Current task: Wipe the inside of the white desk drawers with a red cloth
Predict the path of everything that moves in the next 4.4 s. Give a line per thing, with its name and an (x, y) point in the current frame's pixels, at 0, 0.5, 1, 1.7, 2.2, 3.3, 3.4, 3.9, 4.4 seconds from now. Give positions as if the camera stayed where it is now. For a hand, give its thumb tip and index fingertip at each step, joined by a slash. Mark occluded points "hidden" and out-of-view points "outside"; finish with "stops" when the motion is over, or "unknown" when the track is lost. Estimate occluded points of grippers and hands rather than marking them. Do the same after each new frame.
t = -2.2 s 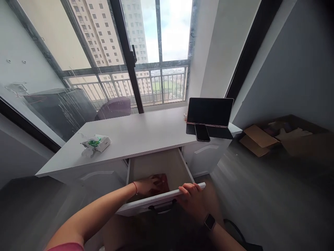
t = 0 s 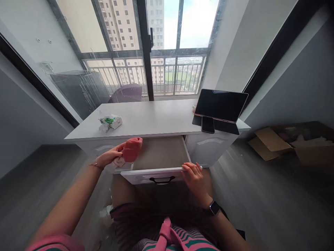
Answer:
red cloth: (130, 151) (125, 192) (157, 176) (178, 180) (144, 184) (169, 179) (162, 179) (139, 182) hidden
white drawer with black handle: (162, 176) (161, 175) (165, 173) (162, 175) (161, 174) (159, 173) (159, 173) (162, 175) (163, 166)
left hand: (126, 155)/(130, 150) (131, 191)/(121, 183) (164, 181)/(155, 173) (183, 188)/(185, 184) (142, 189)/(147, 188) (166, 184)/(169, 183) (159, 183)/(162, 182) (138, 186)/(137, 178) unknown
right hand: (183, 171)/(182, 166) (184, 170)/(185, 165) (188, 165)/(184, 165) (191, 164)/(185, 167) (189, 165)/(185, 167) (191, 165)/(185, 166) (190, 165)/(186, 166) (170, 179)/(167, 175) (159, 172)/(157, 169)

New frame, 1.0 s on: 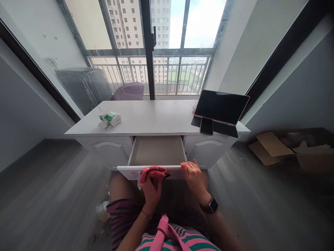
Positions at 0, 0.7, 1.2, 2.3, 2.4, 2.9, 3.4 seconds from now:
red cloth: (153, 174) (174, 180) (140, 182) (164, 179) (157, 178) (135, 180) hidden
white drawer with black handle: (161, 172) (157, 174) (156, 173) (155, 172) (155, 172) (158, 174) (159, 165)
left hand: (159, 180)/(151, 172) (178, 188)/(181, 185) (137, 187)/(143, 186) (161, 183)/(163, 182) (154, 182)/(157, 181) (133, 183)/(133, 175) unknown
right hand: (183, 166)/(179, 166) (185, 164)/(181, 168) (184, 166)/(181, 167) (186, 165)/(181, 166) (186, 165)/(181, 166) (164, 179)/(162, 174) (155, 171)/(153, 168)

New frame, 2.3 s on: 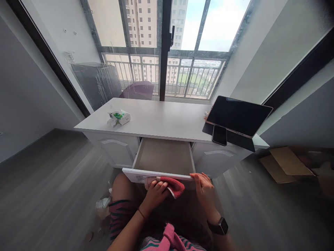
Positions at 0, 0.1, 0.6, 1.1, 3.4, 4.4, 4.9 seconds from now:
red cloth: (170, 186) (162, 185) (139, 183) hidden (149, 198) (139, 189) (133, 191)
white drawer with black handle: (161, 178) (160, 178) (163, 180) (165, 170) (165, 147) stops
white drawer with black handle: hidden hidden hidden hidden (162, 160) (163, 161) (163, 172)
left hand: (167, 191)/(169, 190) (159, 189)/(162, 188) (137, 186)/(137, 178) unknown
right hand: (196, 176)/(190, 176) (196, 176)/(190, 176) (171, 188)/(169, 183) (161, 177)/(159, 173) (166, 190)/(165, 190) (161, 167)/(161, 163) (164, 183)/(161, 175)

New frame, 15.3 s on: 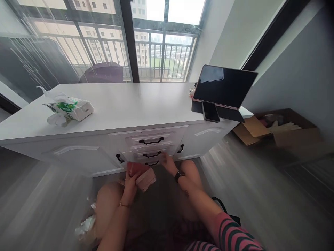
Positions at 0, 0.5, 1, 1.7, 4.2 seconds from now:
red cloth: (141, 175) (168, 197) (168, 249) (166, 249) hidden
white drawer with black handle: (151, 139) (151, 139) (151, 139) (151, 139) (158, 174)
left hand: (140, 171)/(134, 166) (167, 210)/(160, 191) outside/(153, 228) outside/(141, 229) unknown
right hand: (160, 160)/(161, 154) (179, 214)/(177, 193) outside/(195, 222) (196, 244)/(178, 223) (158, 191)/(153, 182)

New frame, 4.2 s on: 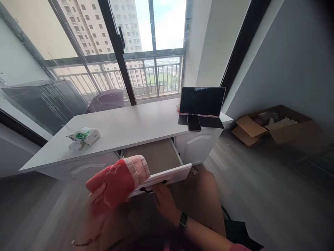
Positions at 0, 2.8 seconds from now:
right hand: (155, 196)/(150, 188) (156, 201)/(149, 196)

